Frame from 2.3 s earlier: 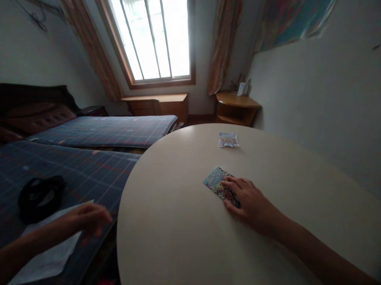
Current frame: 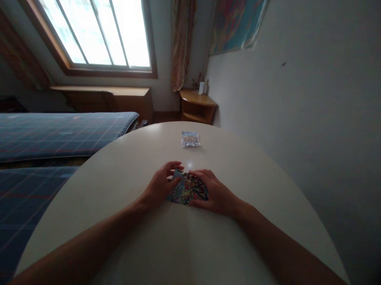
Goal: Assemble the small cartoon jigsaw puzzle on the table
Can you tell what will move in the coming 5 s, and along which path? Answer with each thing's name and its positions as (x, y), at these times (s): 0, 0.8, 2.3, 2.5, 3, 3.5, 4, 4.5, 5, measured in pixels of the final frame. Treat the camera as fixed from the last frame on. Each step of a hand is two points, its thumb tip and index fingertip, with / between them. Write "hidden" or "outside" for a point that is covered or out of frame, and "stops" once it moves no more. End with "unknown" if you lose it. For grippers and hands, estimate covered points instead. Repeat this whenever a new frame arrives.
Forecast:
small cartoon jigsaw puzzle pieces: (189, 188) (196, 199) (189, 192) (190, 194) (189, 196) (189, 193) (189, 192) (191, 197) (192, 189)
left hand: (182, 177)/(181, 165) (190, 188)/(189, 169) (183, 176)/(181, 168) (186, 180)/(187, 169) (189, 184)/(190, 184) (187, 180)/(186, 180) (183, 199)/(184, 178) (182, 192)/(187, 185) (190, 198)/(191, 189)
right hand: (192, 202)/(189, 173) (197, 177)/(197, 175) (200, 175)/(197, 174) (197, 178)/(195, 174) (193, 183)/(193, 181) (192, 190)/(191, 178) (197, 197)/(191, 184) (195, 188)/(195, 182) (199, 180)/(203, 176)

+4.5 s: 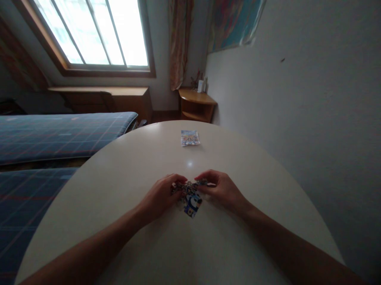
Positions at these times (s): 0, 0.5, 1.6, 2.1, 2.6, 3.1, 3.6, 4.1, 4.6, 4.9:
small cartoon jigsaw puzzle pieces: (191, 196) (192, 188) (190, 195) (188, 193) (189, 193) (188, 194) (190, 195) stops
left hand: (182, 191)/(187, 183) (191, 197)/(192, 188) (187, 185)/(190, 183) (185, 193)/(187, 176) (184, 194)/(188, 184) (187, 186)/(187, 180) (190, 187)/(189, 182) (188, 184)/(188, 183) (189, 187)/(189, 187) (186, 184)/(187, 184)
right hand: (195, 187)/(196, 180) (199, 179)/(203, 175) (194, 183)/(193, 181) (198, 181)/(192, 175) (197, 180)/(195, 179) (190, 193)/(187, 183) (193, 186)/(190, 183) (195, 184)/(192, 185) (196, 184)/(194, 185) (199, 180)/(198, 183)

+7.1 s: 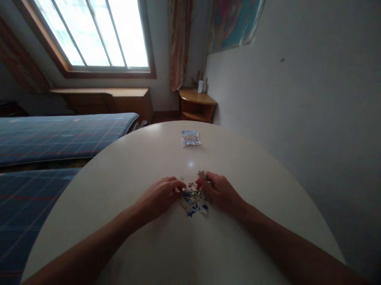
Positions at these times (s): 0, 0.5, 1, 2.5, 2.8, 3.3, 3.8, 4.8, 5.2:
small cartoon jigsaw puzzle pieces: (193, 199) (194, 196) (193, 196) (192, 198) (191, 198) (188, 195) (193, 194) (194, 193) (191, 191)
left hand: (181, 192)/(186, 190) (184, 206)/(184, 177) (188, 196)/(193, 191) (185, 184)/(185, 185) (176, 179)/(176, 177) (174, 194)/(181, 186) (180, 184)/(185, 182) (181, 180)/(183, 182) (179, 175)/(180, 176)
right hand: (197, 178)/(198, 187) (200, 181)/(190, 173) (193, 201)/(190, 186) (195, 190)/(193, 189) (197, 188)/(194, 179) (193, 202)/(189, 188) (200, 183)/(195, 181) (202, 180)/(196, 173) (193, 206)/(190, 189)

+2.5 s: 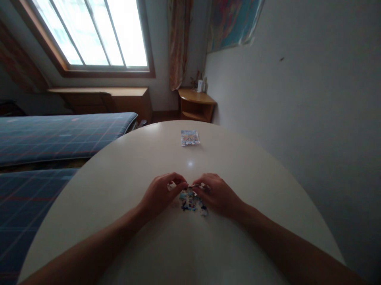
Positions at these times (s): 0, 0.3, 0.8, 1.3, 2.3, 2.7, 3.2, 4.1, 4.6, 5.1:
small cartoon jigsaw puzzle pieces: (192, 198) (190, 198) (187, 195) (192, 194) (193, 193) (190, 191) (193, 191) (193, 189) (197, 190) (200, 194)
left hand: (184, 183)/(184, 184) (175, 178)/(175, 177) (173, 194)/(181, 186) (180, 184)/(184, 182) (180, 179)/(182, 182) (178, 175)/(179, 176) (188, 197)/(192, 193) (188, 192)/(190, 193) (182, 182)/(185, 180) (193, 205)/(199, 192)
right hand: (194, 190)/(193, 189) (196, 188)/(193, 179) (192, 202)/(188, 188) (199, 183)/(194, 181) (201, 179)/(195, 173) (193, 206)/(189, 189) (200, 189)/(193, 187) (193, 194)/(195, 191) (204, 194)/(206, 178) (200, 188)/(198, 185)

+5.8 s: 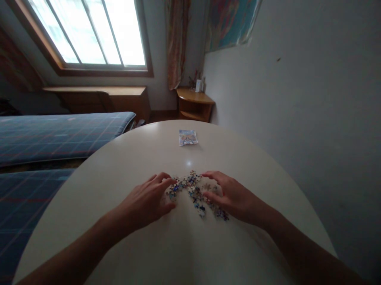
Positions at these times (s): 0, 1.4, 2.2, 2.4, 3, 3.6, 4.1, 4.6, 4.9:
left hand: (172, 202)/(177, 183) (176, 199)/(182, 184) (174, 177)/(176, 178) (175, 180)/(177, 174) (182, 186)/(186, 182) (176, 177)/(179, 171) (186, 195)/(192, 183) (178, 181)/(183, 180) (177, 181)/(180, 175)
right hand: (205, 194)/(200, 178) (197, 217)/(190, 184) (201, 179)/(196, 177) (196, 185)/(193, 173) (194, 190)/(191, 185) (202, 173)/(197, 167) (199, 178)/(193, 176) (196, 186)/(193, 182) (198, 179)/(195, 174)

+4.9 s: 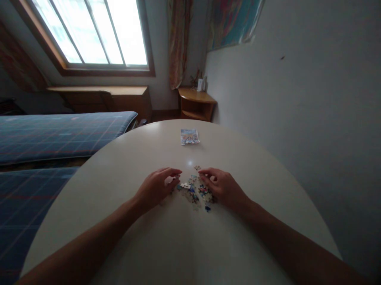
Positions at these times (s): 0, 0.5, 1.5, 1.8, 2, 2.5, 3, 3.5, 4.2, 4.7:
small cartoon jigsaw puzzle pieces: (195, 191) (187, 188) (189, 190) (188, 190) (187, 190) (189, 188) (199, 188) (168, 178) (168, 176) (139, 158)
left hand: (179, 180)/(182, 174) (177, 179)/(180, 179) (173, 179)/(172, 182) (176, 178)/(171, 186) (173, 177)/(169, 176) (185, 189)/(190, 173) (219, 210)/(208, 172) (193, 172)/(191, 161) (167, 163)/(163, 154) (133, 143)/(138, 142)
right hand: (200, 178)/(197, 174) (193, 191)/(190, 187) (192, 206)/(188, 180) (191, 198)/(188, 194) (196, 191)/(191, 179) (192, 193)/(186, 177) (218, 157)/(211, 156) (218, 159)/(209, 160) (157, 197)/(166, 159) (132, 164)/(135, 147)

